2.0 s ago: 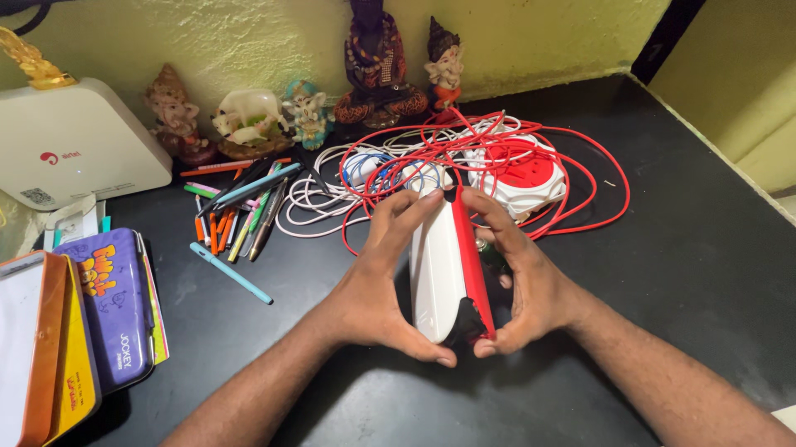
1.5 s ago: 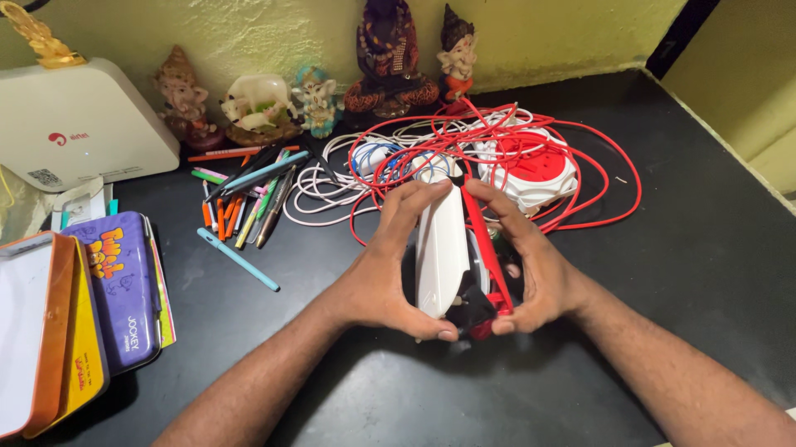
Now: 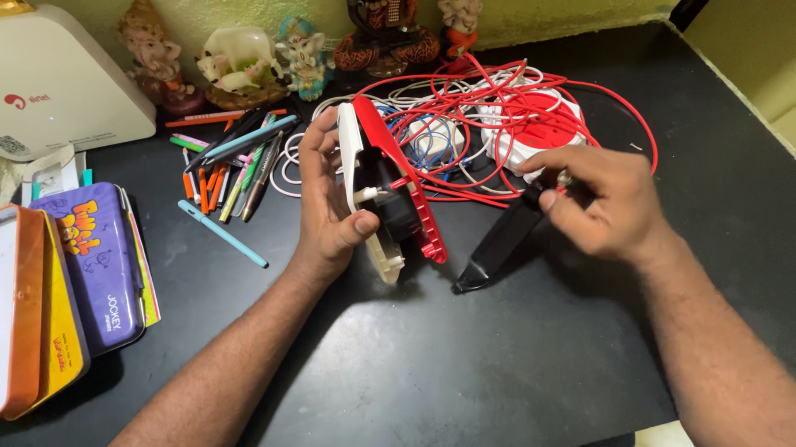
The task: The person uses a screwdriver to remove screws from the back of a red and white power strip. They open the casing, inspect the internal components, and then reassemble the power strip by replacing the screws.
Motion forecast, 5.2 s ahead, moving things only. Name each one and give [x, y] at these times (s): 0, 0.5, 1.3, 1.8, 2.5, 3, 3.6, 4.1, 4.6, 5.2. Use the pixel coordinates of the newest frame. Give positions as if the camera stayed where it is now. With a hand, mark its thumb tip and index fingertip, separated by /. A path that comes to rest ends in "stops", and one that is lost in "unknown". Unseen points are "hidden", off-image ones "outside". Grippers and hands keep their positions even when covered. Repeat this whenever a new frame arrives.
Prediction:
red and white square power strip: [388, 189] [377, 191] [406, 179] [405, 203] [409, 194] [436, 205] [444, 214] stops
green-handled screwdriver: [562, 181] [588, 161] [505, 231] [499, 250] [513, 227] [524, 240] [495, 265] [496, 266] [496, 266] [476, 270]
black plastic handle piece: [500, 242] [531, 229] hidden hidden [547, 275] stops
left hand: [372, 222]/[334, 110] [348, 208]/[332, 115] [372, 189]/[323, 136] [368, 237]/[373, 144] [392, 230]/[374, 173] [421, 239]/[400, 179] [437, 246]/[405, 160] [442, 255]/[413, 169] [443, 252]/[414, 167] [427, 257]/[422, 186]
right hand: [551, 198]/[530, 165] [570, 181]/[570, 159] [452, 256]/[467, 210] [463, 266]/[459, 229] [477, 234]/[475, 200] [476, 254]/[488, 202] [450, 278]/[459, 223] [457, 270]/[457, 233] [457, 281]/[452, 245] [447, 280]/[440, 245]

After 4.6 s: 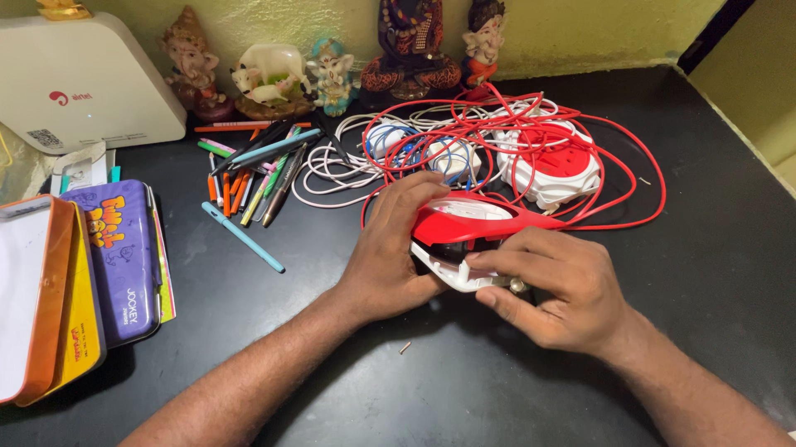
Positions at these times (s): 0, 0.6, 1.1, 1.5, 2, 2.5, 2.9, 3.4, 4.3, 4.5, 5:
red and white square power strip: [473, 236] [471, 232] [476, 232] [456, 198] [487, 223] [478, 259] [489, 257] [489, 258] [454, 266] [455, 292] [456, 215]
green-handled screwdriver: [517, 286] [497, 289] [463, 323] [440, 346] [577, 246] [677, 173] [664, 168] [660, 162] [504, 192] [346, 223] [192, 244]
left hand: [463, 270]/[443, 187] [447, 273]/[447, 205] [447, 261]/[432, 214] [437, 242]/[417, 189] [462, 249]/[458, 197] [450, 291]/[462, 234] [444, 280]/[474, 238] [447, 277]/[467, 240] [421, 319]/[432, 248] [420, 333]/[439, 253] [419, 330]/[442, 252]
right hand: [479, 297]/[476, 263] [468, 296]/[464, 263] [438, 421]/[417, 416] [426, 354]/[419, 347] [455, 356]/[461, 345] [663, 180]/[664, 179] [653, 171]/[655, 172] [663, 175]/[651, 170] [476, 207]/[463, 186] [348, 239]/[335, 227] [194, 263]/[201, 252]

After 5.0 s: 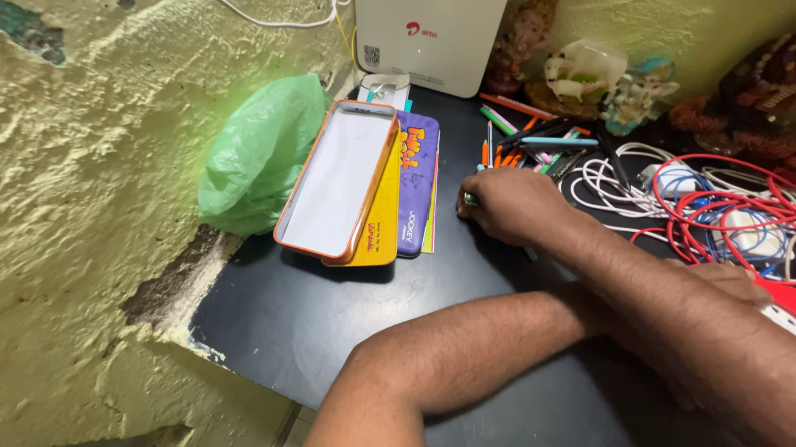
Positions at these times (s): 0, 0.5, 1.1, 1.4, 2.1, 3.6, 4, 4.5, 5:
red and white square power strip: [777, 310] [758, 388] outside outside outside outside outside outside outside
green-handled screwdriver: [471, 199] [674, 233] outside outside hidden outside outside outside outside
left hand: [646, 395]/[720, 336] [670, 407]/[769, 345] outside [714, 414]/outside [784, 311]/[766, 282] outside/[772, 303] outside/[787, 325] outside outside
right hand: [467, 215]/[470, 208] [634, 242]/[636, 216] outside outside outside outside outside outside outside

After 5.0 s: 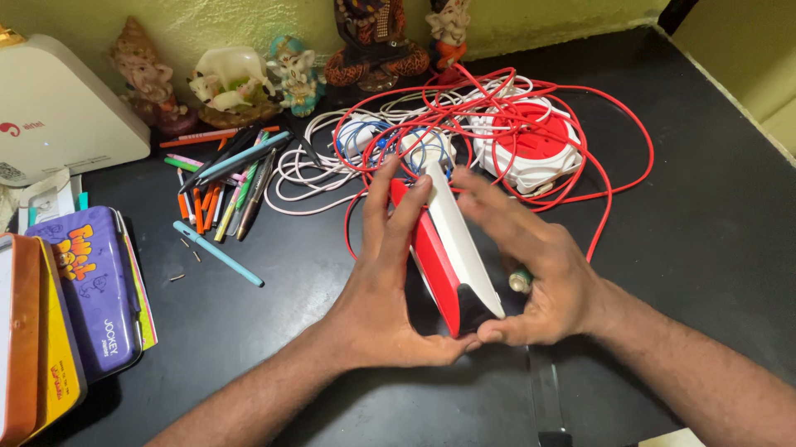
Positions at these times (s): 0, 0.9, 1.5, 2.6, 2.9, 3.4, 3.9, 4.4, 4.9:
red and white square power strip: [445, 255] [451, 247] [392, 207] [443, 243] [451, 259] [453, 253] [453, 241] [464, 212] [443, 207]
green-handled screwdriver: [521, 281] [500, 225] [532, 306] [498, 272] [497, 266] [502, 253] [506, 252] [525, 199] [504, 201]
black plastic handle piece: [547, 395] [547, 395] [543, 368] [574, 222] stops
left hand: [476, 344]/[421, 175] [468, 329]/[424, 178] [392, 262]/[329, 147] [447, 337]/[431, 190] [454, 353]/[444, 191] [453, 351]/[434, 181] [441, 330]/[425, 166] [435, 267]/[423, 185] [447, 259]/[410, 186]
right hand: [485, 338]/[471, 198] [499, 316]/[457, 168] [542, 351]/[521, 322] [480, 355]/[461, 159] [486, 352]/[467, 166] [487, 339]/[454, 175] [479, 324]/[459, 174] [458, 248]/[488, 138] [445, 221]/[471, 157]

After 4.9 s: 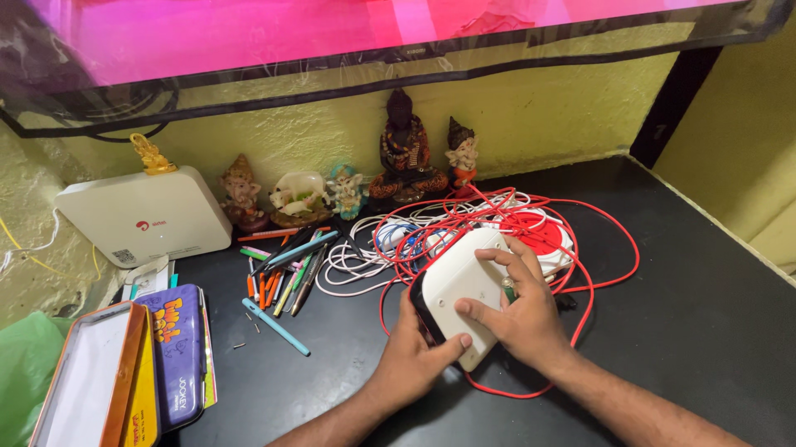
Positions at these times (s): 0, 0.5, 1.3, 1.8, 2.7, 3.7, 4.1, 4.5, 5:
red and white square power strip: [463, 296] [474, 302] [483, 313] [486, 311] [477, 310] stops
green-handled screwdriver: [510, 292] [584, 269] [539, 344] [522, 347] [458, 306] [441, 328] [430, 315] stops
left hand: [467, 337]/[437, 279] [447, 343]/[428, 278] [449, 353]/[439, 282] [454, 352]/[442, 284] [450, 350]/[441, 285] [449, 345]/[439, 282] stops
right hand: [464, 306]/[483, 258] [566, 270]/[579, 234] [528, 348]/[565, 339] [519, 355]/[531, 328] [458, 313]/[466, 284] [433, 338]/[430, 333] [422, 348]/[425, 324] [415, 345]/[427, 325] [424, 336]/[427, 325]

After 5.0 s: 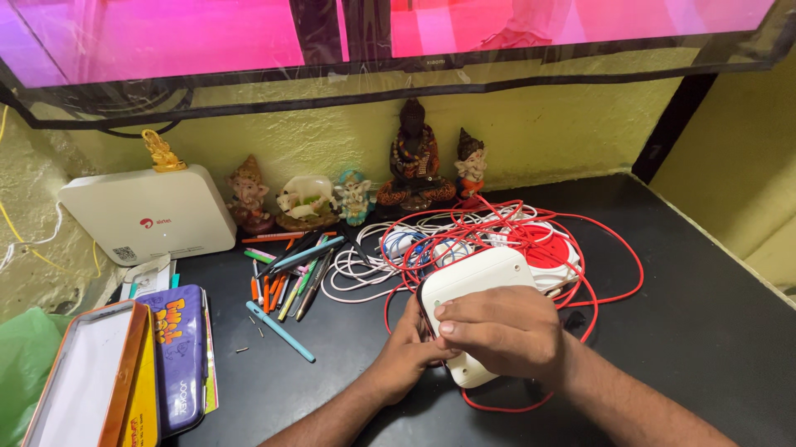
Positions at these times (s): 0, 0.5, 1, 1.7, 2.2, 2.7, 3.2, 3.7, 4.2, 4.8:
right hand: [441, 339]/[447, 327] [444, 352]/[453, 332] [464, 341]/[463, 315] [457, 361]/[463, 331] [468, 339]/[469, 321] [464, 338]/[462, 315] [462, 324]/[469, 310] [470, 333]/[459, 322] [454, 336]/[461, 320] [450, 357]/[454, 333]

